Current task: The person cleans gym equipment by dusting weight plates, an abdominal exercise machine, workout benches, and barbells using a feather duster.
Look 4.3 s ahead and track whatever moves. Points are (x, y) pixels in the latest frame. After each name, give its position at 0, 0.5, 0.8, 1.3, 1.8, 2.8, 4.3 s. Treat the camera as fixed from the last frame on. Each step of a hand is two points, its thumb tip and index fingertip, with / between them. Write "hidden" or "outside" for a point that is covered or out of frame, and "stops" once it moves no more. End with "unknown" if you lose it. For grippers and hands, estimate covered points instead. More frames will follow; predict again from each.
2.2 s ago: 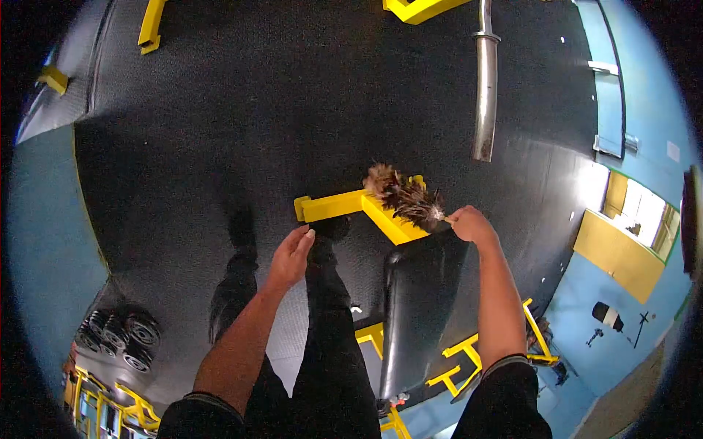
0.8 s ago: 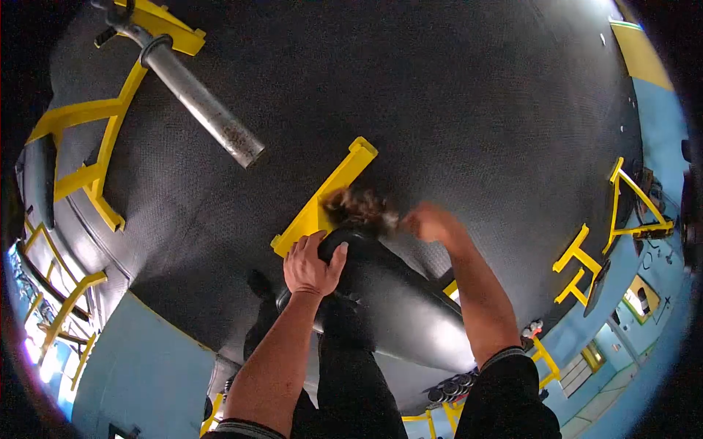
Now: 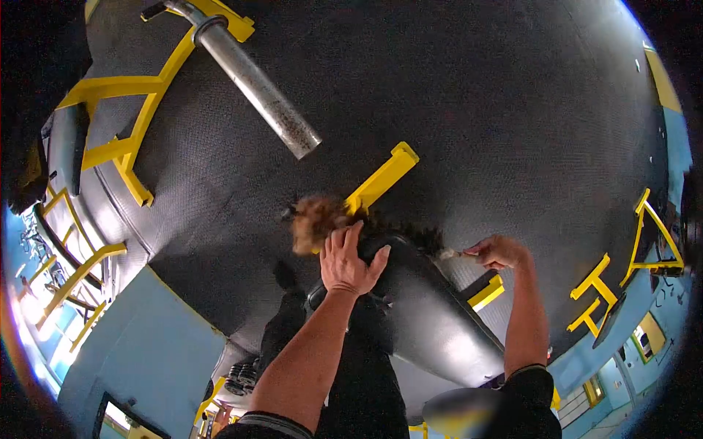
brown feather duster: (390, 233) (473, 167) (254, 160) (166, 126) (169, 85) hidden hidden
left hand: (386, 249)/(357, 226) (371, 249)/(351, 231) (262, 258)/(269, 236) (105, 249)/(124, 241) (122, 238)/(141, 236) (162, 92)/(196, 98) unknown
right hand: (479, 262)/(468, 255) (493, 280)/(490, 261) (271, 303)/(276, 275) (171, 233)/(181, 215) (185, 209)/(202, 184) unknown

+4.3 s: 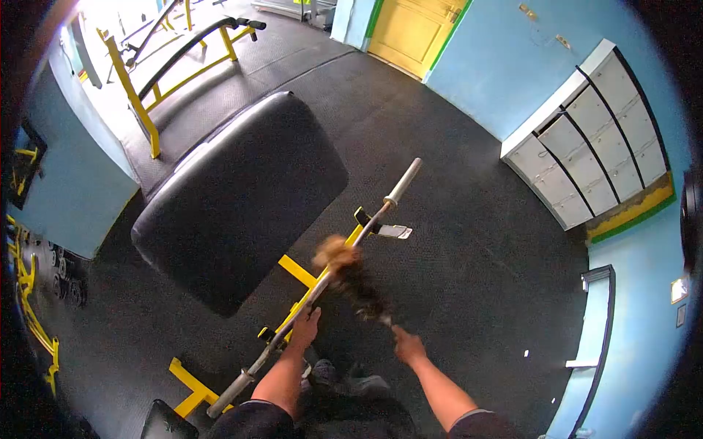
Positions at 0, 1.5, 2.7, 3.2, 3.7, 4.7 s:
brown feather duster: (357, 283) (435, 170) (444, 137) (422, 118) (381, 69) (243, 64)
left hand: (320, 312)/(311, 306) (406, 198)/(390, 202) (434, 158)/(418, 169) (412, 145)/(413, 157) (384, 130)/(388, 138) (267, 87)/(263, 101)
right hand: (397, 346)/(392, 332) (470, 203)/(465, 198) (473, 155)/(469, 154) (453, 121)/(455, 124) (409, 81)/(410, 81) (290, 52)/(288, 54)

